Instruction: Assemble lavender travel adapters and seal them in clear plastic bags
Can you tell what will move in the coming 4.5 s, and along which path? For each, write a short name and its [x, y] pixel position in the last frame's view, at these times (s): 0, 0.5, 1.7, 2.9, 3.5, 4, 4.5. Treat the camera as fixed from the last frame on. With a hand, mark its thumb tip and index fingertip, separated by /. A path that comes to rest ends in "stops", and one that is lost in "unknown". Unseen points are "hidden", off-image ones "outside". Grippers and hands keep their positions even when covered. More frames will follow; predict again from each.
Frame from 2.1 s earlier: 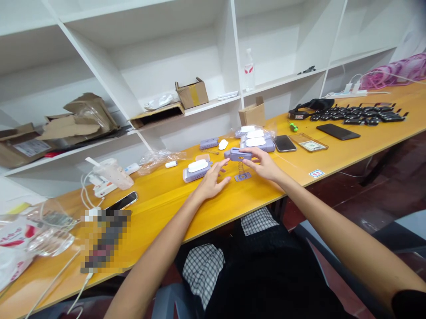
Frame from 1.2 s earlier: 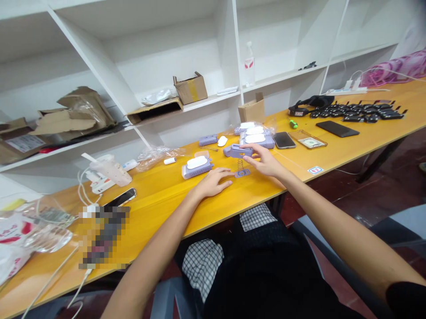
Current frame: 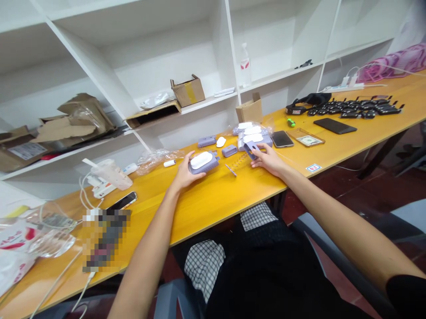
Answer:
lavender case with white oval top: [203, 162] [214, 168] [217, 165] [222, 168] stops
lavender end cap with spring: [251, 151] [253, 149] [245, 154] [240, 163] [242, 162] [243, 161] [246, 160]
left hand: [206, 174]/[196, 152] [213, 179]/[208, 156] [216, 178]/[211, 155] [220, 179]/[217, 161] stops
right hand: [250, 151]/[255, 147] [253, 149]/[256, 147] [246, 152]/[249, 148] [240, 160]/[237, 153] [241, 159]/[239, 152] [237, 162]/[243, 154] [240, 161]/[242, 154]

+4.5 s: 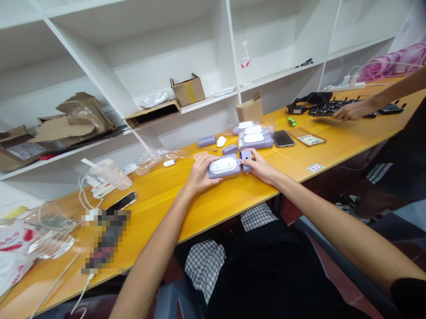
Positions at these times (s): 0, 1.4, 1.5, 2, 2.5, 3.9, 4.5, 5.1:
lavender case with white oval top: [224, 167] [224, 168] [225, 168] [226, 170] [228, 170] [230, 173] [223, 171] [221, 171]
lavender end cap with spring: [246, 159] [246, 162] [247, 162] [246, 162] [246, 162] [246, 166] [238, 166] [237, 166]
left hand: [222, 179]/[220, 160] [220, 178]/[220, 157] [220, 178]/[221, 157] [221, 178]/[223, 158] [225, 180]/[223, 159] [229, 187]/[227, 163] [223, 184]/[219, 164] [202, 172]/[201, 166]
right hand: [240, 161]/[243, 154] [239, 166]/[241, 155] [239, 166]/[241, 154] [240, 168]/[240, 155] [239, 163]/[239, 153] [238, 159]/[241, 157] [236, 172]/[233, 157] [241, 172]/[240, 164]

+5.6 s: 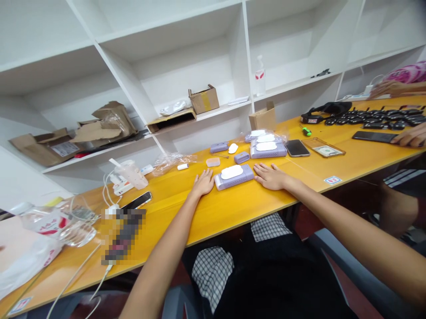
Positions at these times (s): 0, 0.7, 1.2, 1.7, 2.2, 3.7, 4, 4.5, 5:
lavender case with white oval top: [232, 176] [232, 176] [232, 176] [231, 177] [234, 178] [227, 187] [226, 186] [227, 184] [225, 183]
lavender end cap with spring: [248, 173] [248, 173] [248, 173] [248, 173] [249, 176] [244, 183] [245, 181] [245, 179] [243, 177]
clear plastic bag: [175, 160] [175, 160] [173, 160] [177, 191] [146, 219] [186, 194] [185, 194] [181, 200] [195, 201]
small white cylinder: [182, 167] [182, 167] [182, 167] [181, 171] [170, 184] [159, 205] [159, 209] [156, 217] [149, 236]
left hand: [215, 176]/[213, 171] [205, 169]/[202, 160] [197, 164]/[198, 161] [201, 202]/[203, 188] [196, 194]/[196, 193] [216, 178]/[216, 181] [217, 179]/[216, 179] [224, 195]/[221, 173] [214, 194]/[214, 178]
right hand: [253, 176]/[251, 168] [254, 174]/[248, 166] [255, 174]/[247, 166] [246, 191]/[237, 172] [243, 187]/[240, 169] [236, 198]/[230, 179] [236, 195]/[228, 175] [234, 194]/[228, 175] [233, 193]/[232, 170]

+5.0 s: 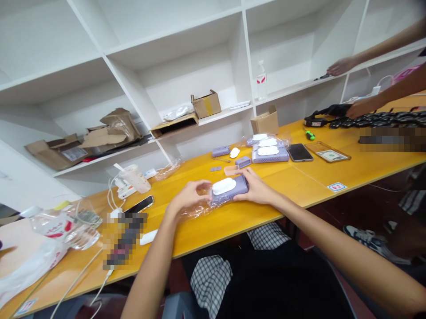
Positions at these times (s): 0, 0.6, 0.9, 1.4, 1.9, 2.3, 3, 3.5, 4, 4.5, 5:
lavender case with white oval top: [226, 189] [224, 187] [228, 185] [227, 184] [226, 183] [201, 195] [209, 194] [209, 194] [209, 194] [211, 192] [209, 202]
clear plastic bag: [194, 208] [201, 205] [207, 198] [199, 195] [209, 195] [200, 198] [215, 194] stops
small white cylinder: [149, 237] [149, 237] hidden hidden hidden hidden hidden [180, 185] [212, 176] [201, 181] [201, 181]
left hand: [215, 200]/[215, 184] [224, 202]/[223, 186] [225, 198]/[225, 186] [220, 200]/[219, 179] [229, 197]/[225, 181] [239, 191]/[239, 184] [154, 231]/[155, 214] [183, 189]/[180, 179] [212, 174]/[208, 167] [218, 196]/[219, 185] [219, 194]/[220, 177]
right hand: [234, 199]/[233, 176] [233, 193]/[235, 178] [235, 192]/[239, 179] [237, 191]/[239, 178] [239, 185]/[239, 175] [231, 191]/[230, 183] [236, 195]/[236, 172] [238, 194]/[235, 172] [238, 194]/[233, 174] [242, 192]/[231, 172] [240, 181]/[241, 163]

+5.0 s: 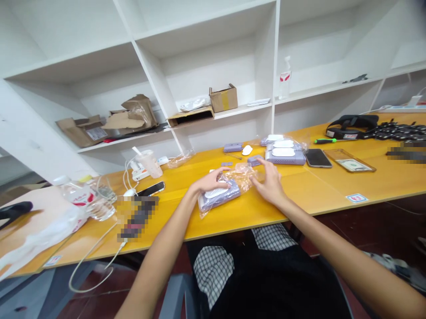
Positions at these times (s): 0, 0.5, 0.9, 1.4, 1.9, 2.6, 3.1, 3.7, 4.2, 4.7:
lavender case with white oval top: [218, 194] [238, 197] [239, 201] [240, 199] [234, 198] [232, 196] [232, 195] [232, 200] [242, 215] [256, 198]
clear plastic bag: [226, 189] [238, 190] [241, 194] [241, 199] [235, 198] [233, 196] [233, 196] [234, 201] [242, 217] [259, 197]
right hand: [252, 177]/[255, 159] [246, 174]/[247, 173] [253, 174]/[254, 172] [258, 173]/[259, 175] [247, 178]/[254, 175] [248, 180]/[252, 170] [249, 189]/[238, 179] [244, 200]/[239, 186] [249, 228]/[232, 200] [248, 222]/[240, 195]

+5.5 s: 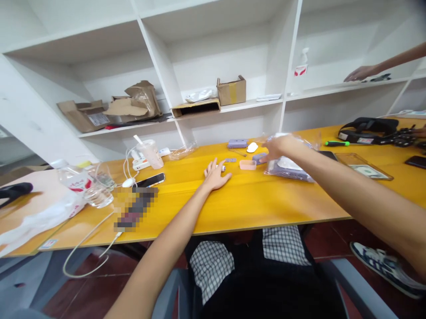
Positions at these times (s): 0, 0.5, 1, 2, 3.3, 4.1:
clear plastic bag: [292, 167] [302, 170] stops
small white cylinder: hidden hidden [222, 169] [219, 175] [202, 182] [202, 182]
lavender slotted housing: [238, 144] [232, 151] [226, 159] [228, 163] [230, 158] [242, 198]
translucent pink cover: [248, 165] [248, 165] [248, 165] [244, 183] [242, 182] [244, 178]
left hand: [231, 175]/[226, 161] [235, 177]/[229, 164] [230, 171]/[225, 160] [216, 171]/[222, 164] [225, 163]/[226, 150] [221, 190]/[219, 176]

